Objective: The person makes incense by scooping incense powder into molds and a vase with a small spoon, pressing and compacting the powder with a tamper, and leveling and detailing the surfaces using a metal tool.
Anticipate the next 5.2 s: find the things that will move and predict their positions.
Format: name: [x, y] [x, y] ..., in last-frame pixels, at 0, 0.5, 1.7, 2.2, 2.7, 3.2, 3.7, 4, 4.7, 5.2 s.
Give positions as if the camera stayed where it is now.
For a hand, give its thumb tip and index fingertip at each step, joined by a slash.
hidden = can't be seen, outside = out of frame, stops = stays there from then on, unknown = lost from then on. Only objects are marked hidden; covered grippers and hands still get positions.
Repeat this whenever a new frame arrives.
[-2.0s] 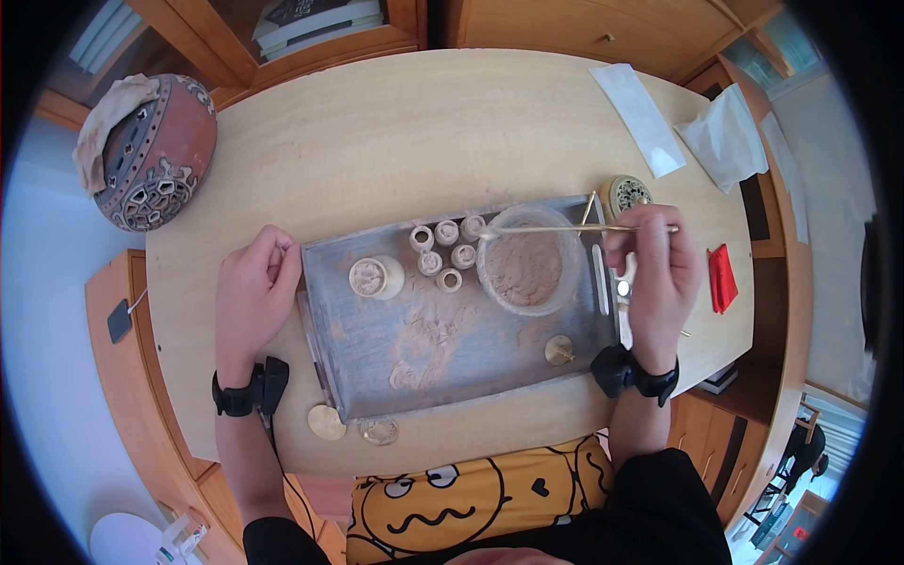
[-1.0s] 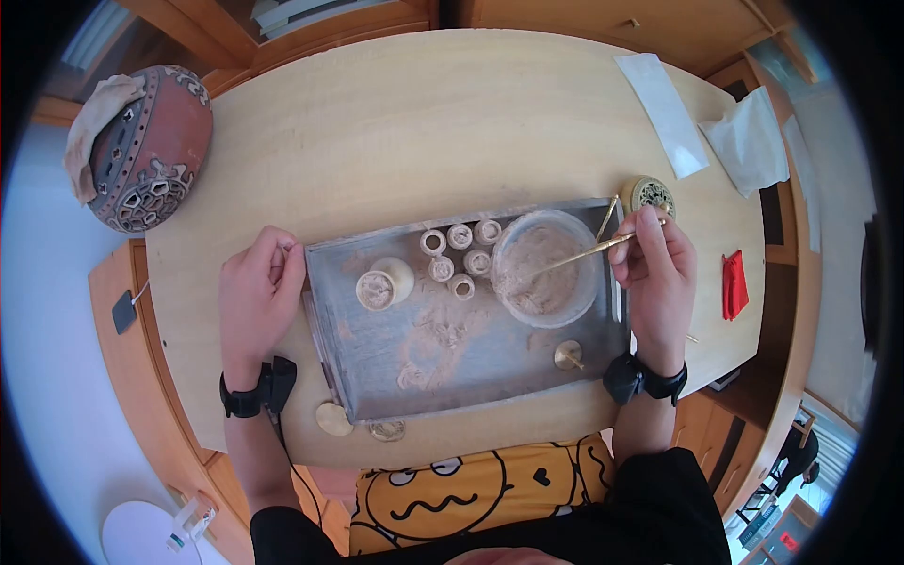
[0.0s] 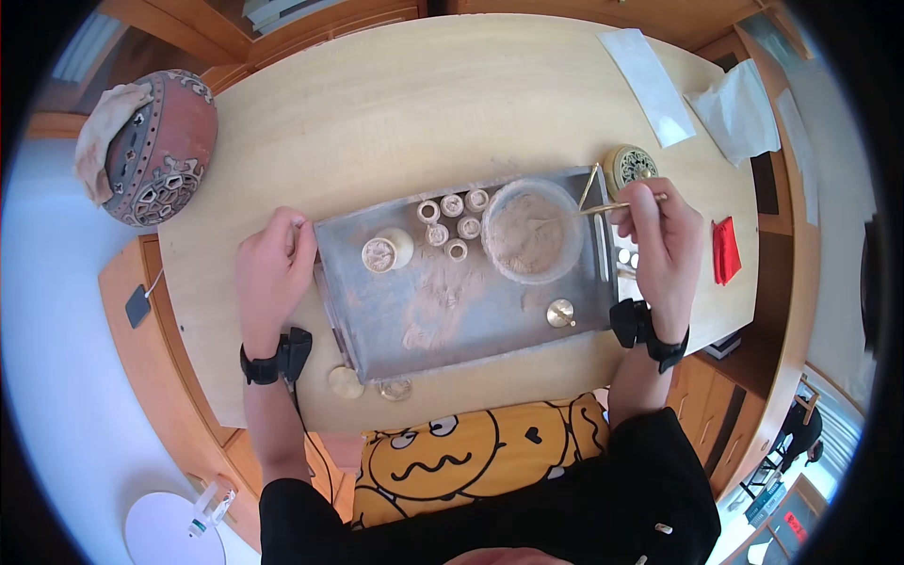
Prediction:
long brass spoon: [599, 209] [581, 201] [544, 217] [540, 240] [570, 229] [559, 224] [583, 242] [579, 238] [546, 241] [593, 222]
right hand: [643, 187]/[625, 197] [628, 165]/[607, 184] [595, 170]/[574, 194] [580, 207]/[577, 213] [625, 210]/[601, 219] [619, 193]/[592, 208] [617, 229]/[619, 232] [622, 220]/[604, 231] [593, 206]/[576, 223] [629, 207]/[625, 209]

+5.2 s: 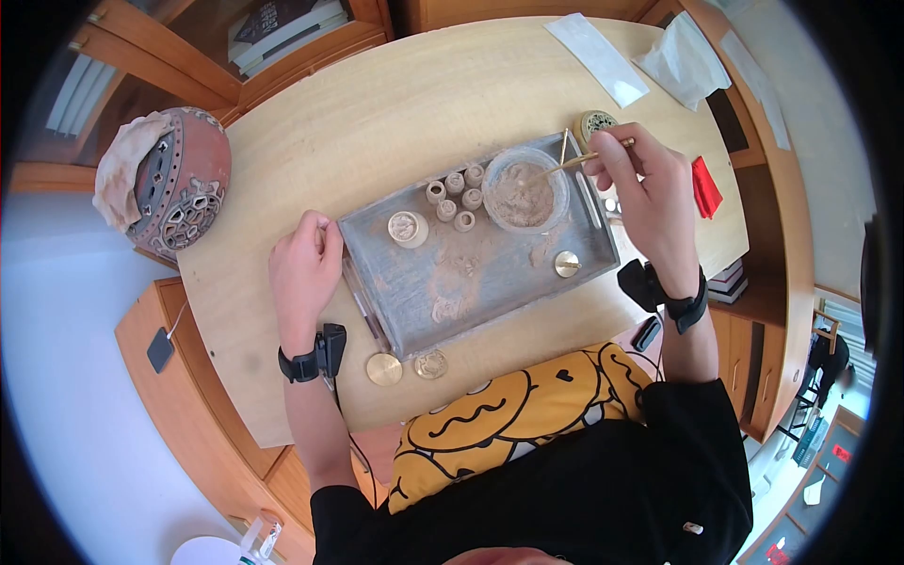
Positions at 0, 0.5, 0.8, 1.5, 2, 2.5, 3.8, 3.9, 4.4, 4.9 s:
long brass spoon: [571, 162] [569, 185] [554, 181] [571, 165] [565, 182] [545, 181] [564, 173] [555, 165] [493, 146] [484, 156]
right hand: [593, 143]/[593, 149] [608, 155]/[588, 170] [599, 143]/[580, 165] [594, 138]/[587, 149] [600, 155]/[583, 173] [583, 137]/[568, 163] [600, 142]/[582, 161] [597, 129]/[578, 149] [518, 108]/[515, 132] [487, 135]/[508, 137]

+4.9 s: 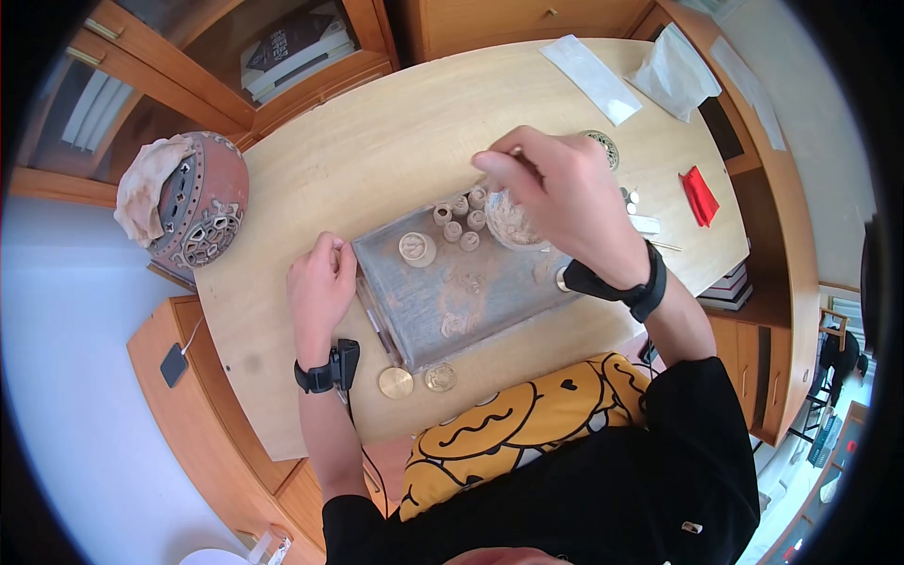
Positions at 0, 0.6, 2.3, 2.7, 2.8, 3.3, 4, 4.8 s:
long brass spoon: [483, 179] [556, 196] [569, 188] [557, 194] [557, 187] [496, 168] [497, 161] [561, 194]
right hand: [485, 161]/[504, 161] [580, 162]/[572, 184] [581, 158]/[586, 169] [585, 153]/[575, 178] [588, 146]/[576, 171] [523, 121]/[518, 149] [503, 125]/[515, 151] [586, 156]/[574, 181]

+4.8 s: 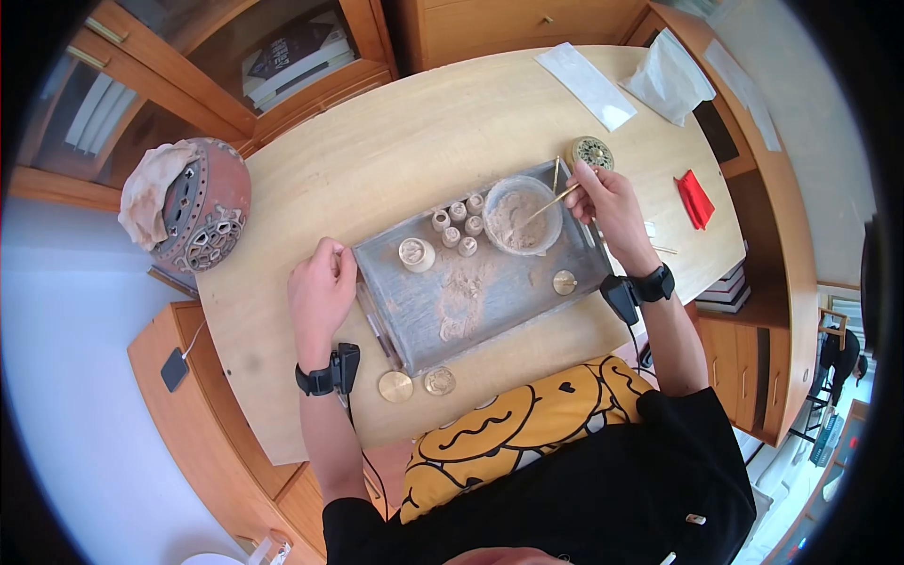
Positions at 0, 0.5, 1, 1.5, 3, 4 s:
long brass spoon: [557, 199] [496, 175] [500, 166] [575, 202] [465, 181] [558, 189]
right hand: [580, 162]/[569, 187] [518, 128]/[516, 157] [505, 135]/[518, 154] [582, 172]/[585, 194] [462, 157]/[482, 159] [590, 149]/[578, 174]

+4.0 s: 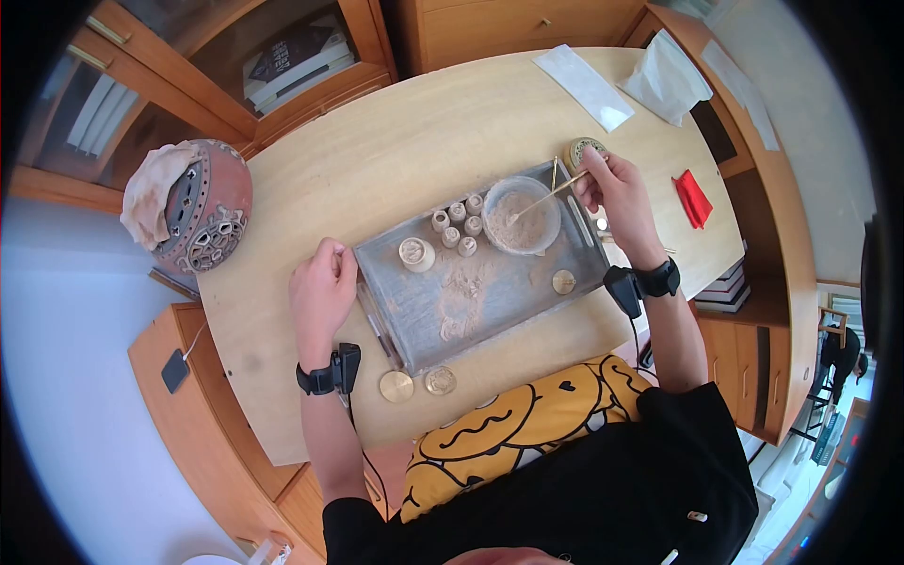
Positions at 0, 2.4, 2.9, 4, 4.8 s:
long brass spoon: [557, 189] [492, 166] [526, 170] [515, 166] [544, 165]
right hand: [588, 149]/[577, 174] [505, 125]/[508, 151] [532, 140]/[539, 155] [543, 124]/[534, 151] [553, 138]/[556, 154]

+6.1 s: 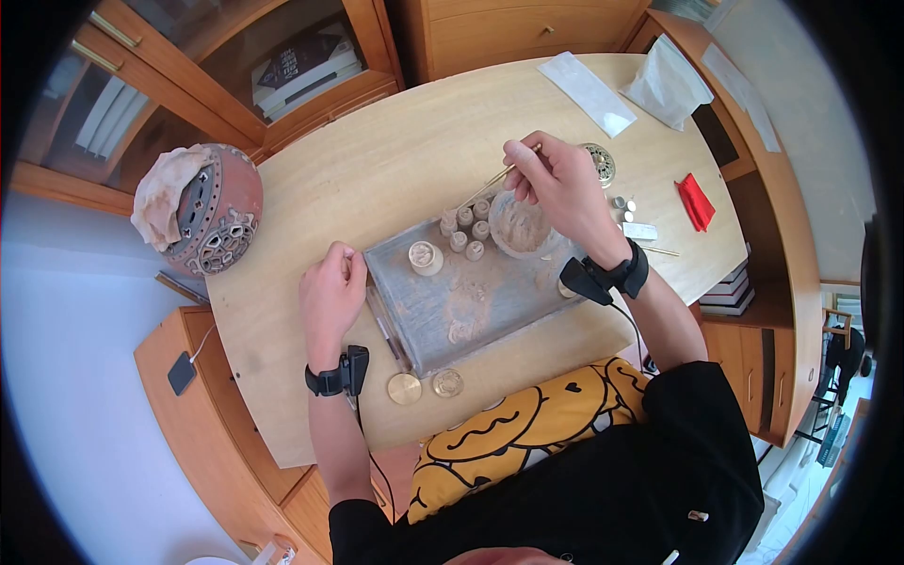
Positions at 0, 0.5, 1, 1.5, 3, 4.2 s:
long brass spoon: [496, 179] [497, 195] [503, 203] [502, 206] [501, 262] [484, 248]
right hand: [512, 145]/[511, 168] [503, 192]/[510, 188] [516, 198]/[518, 196] [517, 202]/[519, 200] [537, 293]/[520, 303] [515, 283]/[514, 295]

